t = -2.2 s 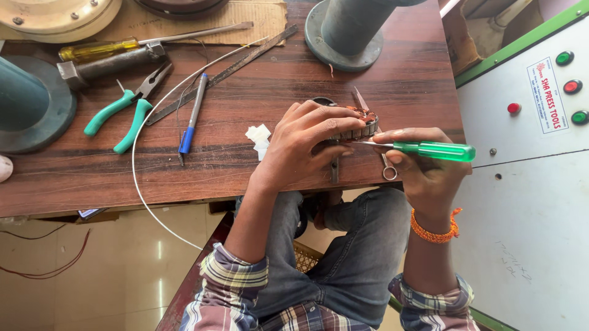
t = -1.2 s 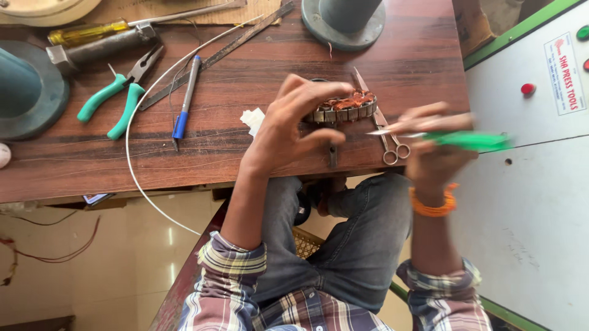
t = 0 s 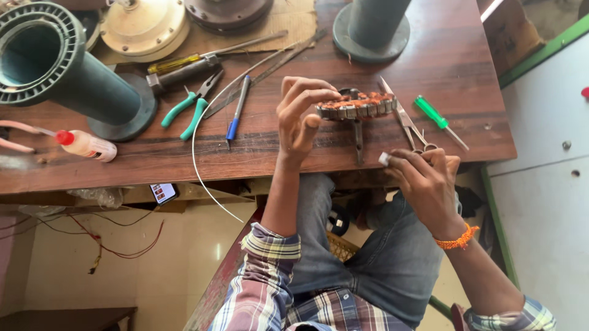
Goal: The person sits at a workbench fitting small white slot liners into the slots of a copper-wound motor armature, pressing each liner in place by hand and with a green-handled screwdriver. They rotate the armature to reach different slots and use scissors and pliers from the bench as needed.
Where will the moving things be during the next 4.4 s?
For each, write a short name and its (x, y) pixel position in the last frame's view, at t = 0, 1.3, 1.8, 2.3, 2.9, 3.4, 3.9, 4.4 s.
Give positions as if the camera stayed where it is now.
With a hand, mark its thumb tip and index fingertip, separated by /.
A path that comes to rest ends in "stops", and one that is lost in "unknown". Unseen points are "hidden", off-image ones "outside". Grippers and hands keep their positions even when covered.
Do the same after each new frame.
copper-wound motor armature: (356, 106) (370, 107) (370, 109) (371, 109) (371, 103) stops
small white slot liner: (384, 158) (385, 120) (384, 123) (380, 121) (385, 114) stops
left hand: (321, 119)/(339, 96) (370, 122)/(386, 92) (370, 121)/(386, 95) (375, 120)/(386, 94) (376, 117)/(382, 86) stops
right hand: (392, 173)/(391, 155) (389, 118)/(394, 119) (389, 118)/(393, 122) (384, 118)/(388, 120) (386, 117)/(390, 114) (386, 115)/(389, 113) (388, 117)/(385, 114) (390, 122)/(384, 113)

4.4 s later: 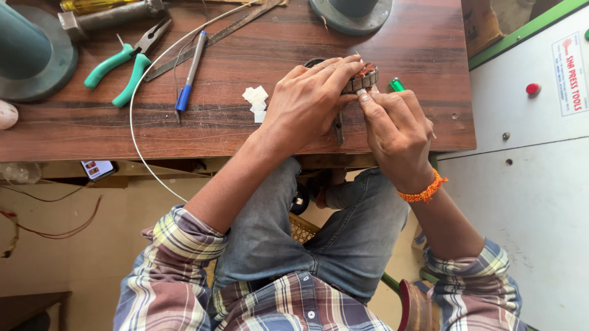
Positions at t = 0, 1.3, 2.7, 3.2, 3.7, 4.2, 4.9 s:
copper-wound motor armature: (348, 80) (347, 83) (335, 86) (342, 86) (340, 87) (342, 84) (338, 67)
small white slot liner: (362, 93) (358, 94) (346, 110) (345, 103) (347, 103) (349, 107) (359, 59)
left hand: (351, 98)/(359, 61) (351, 100)/(355, 65) (339, 109)/(342, 74) (343, 114)/(343, 66) (339, 110)/(338, 70) (334, 108)/(348, 70) (345, 73)/(349, 35)
right hand: (367, 105)/(362, 94) (369, 106)/(357, 96) (350, 109)/(349, 71) (349, 112)/(357, 70) (347, 103)/(355, 74) (346, 121)/(353, 110) (370, 73)/(361, 58)

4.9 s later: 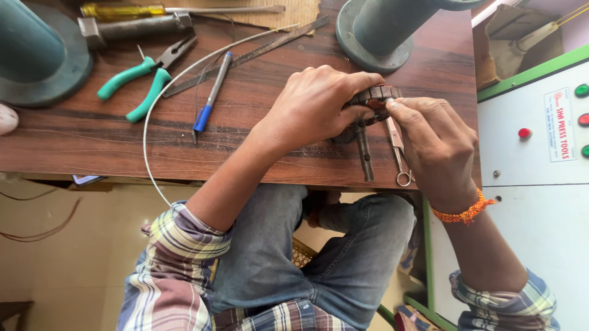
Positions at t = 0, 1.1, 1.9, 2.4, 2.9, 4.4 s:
copper-wound motor armature: (364, 105) (361, 135) (352, 141) stops
small white slot liner: (388, 101) (373, 147) (361, 169) (362, 168) hidden hidden
left hand: (371, 112)/(379, 76) (352, 148)/(376, 115) (360, 170)/(354, 137) (362, 167)/(351, 138) (363, 166)/(354, 139) (344, 166)/(354, 135)
right hand: (397, 115)/(392, 102) (369, 150)/(387, 124) (360, 169)/(375, 142) (362, 166)/(374, 142) (360, 166)/(374, 143) (377, 169)/(385, 133)

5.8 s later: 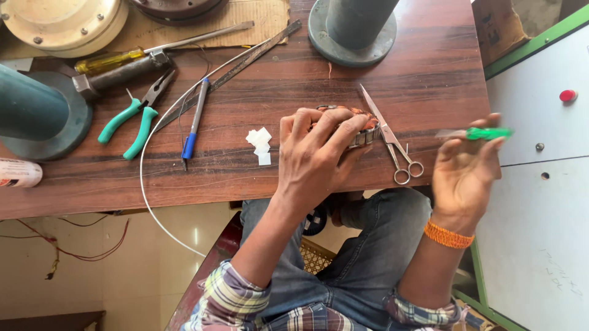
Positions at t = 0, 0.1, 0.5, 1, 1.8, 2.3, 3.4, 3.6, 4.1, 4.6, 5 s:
green-handled screwdriver: (474, 134) (463, 146) (463, 150) (463, 139) (436, 159) (499, 143) (441, 161) (439, 160) (435, 164) (421, 168) (418, 173)
left hand: (367, 147)/(367, 116) (361, 148)/(363, 119) (371, 149)/(370, 112) (352, 148)/(358, 121) (354, 149)/(349, 111) (323, 196)/(336, 201) (342, 171)/(354, 136) (349, 167)/(363, 133) (364, 155)/(363, 123) (365, 150)/(368, 119) (360, 151)/(366, 118)
right hand: (501, 145)/(497, 121) (488, 146)/(483, 122) (480, 155)/(475, 130) (484, 142)/(473, 123) (429, 170)/(448, 145) (513, 145)/(506, 127) (452, 165)/(448, 149) (445, 162)/(449, 146) (430, 168)/(444, 147) (388, 167)/(400, 150) (378, 156)/(392, 154)

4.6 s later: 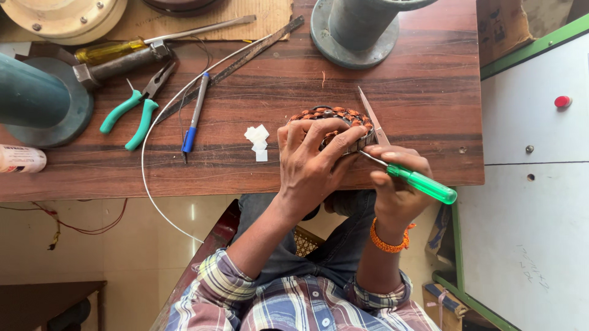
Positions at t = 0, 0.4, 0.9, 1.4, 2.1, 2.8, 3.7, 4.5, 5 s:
copper-wound motor armature: (331, 131) (332, 131) (336, 130) (335, 129) (334, 129) (342, 131) (337, 138) (337, 137) (344, 132)
green-handled screwdriver: (408, 176) (406, 179) (422, 167) (422, 143) (419, 132) (444, 169) (407, 181) (371, 207) (472, 213)
left hand: (358, 153)/(362, 127) (353, 154)/(360, 126) (359, 151)/(361, 117) (362, 152)/(363, 122) (355, 154)/(360, 122) (330, 152)/(341, 123) (335, 165)/(350, 141) (333, 159)/(346, 132) (347, 157)/(350, 135)
right hand: (377, 174)/(390, 157) (369, 161)/(383, 159) (389, 157)/(401, 153) (385, 135)/(399, 129) (388, 131)/(396, 123) (425, 160)/(429, 154) (379, 168)/(391, 162) (352, 178)/(366, 177) (446, 192)/(442, 186)

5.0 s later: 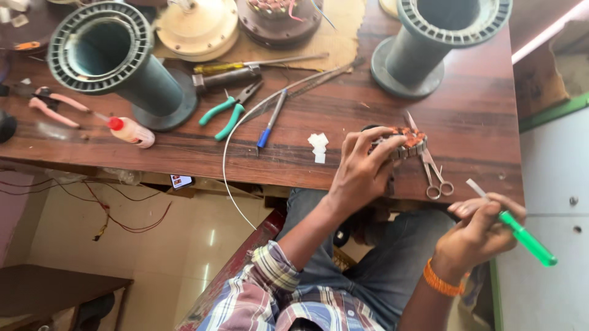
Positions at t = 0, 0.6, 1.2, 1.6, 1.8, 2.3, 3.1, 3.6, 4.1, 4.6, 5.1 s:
copper-wound motor armature: (396, 143) (387, 143) (387, 143) (388, 144) (388, 145) (386, 147) (383, 147) (387, 146) (391, 143) (391, 146) (395, 146)
green-handled screwdriver: (513, 223) (413, 240) (410, 215) (403, 195) (395, 192) (401, 195) (398, 194) (403, 199) (397, 179) (403, 183) (408, 187)
left hand: (397, 163)/(404, 140) (379, 205)/(384, 211) (376, 195)/(381, 186) (385, 136)/(384, 126) (389, 146)/(387, 134) (385, 171)/(393, 147) (392, 171)/(397, 135) (399, 168)/(399, 123) (407, 163)/(400, 132) (410, 170)/(391, 118) (416, 168)/(401, 121)
right hand: (487, 202)/(483, 200) (390, 224)/(397, 213) (411, 222)/(406, 208) (393, 192)/(404, 183) (386, 192)/(402, 183) (387, 192)/(403, 184) (387, 191)/(391, 173) (392, 184)/(396, 171) (401, 181)/(399, 168) (409, 187)/(404, 174) (413, 188)/(412, 176)

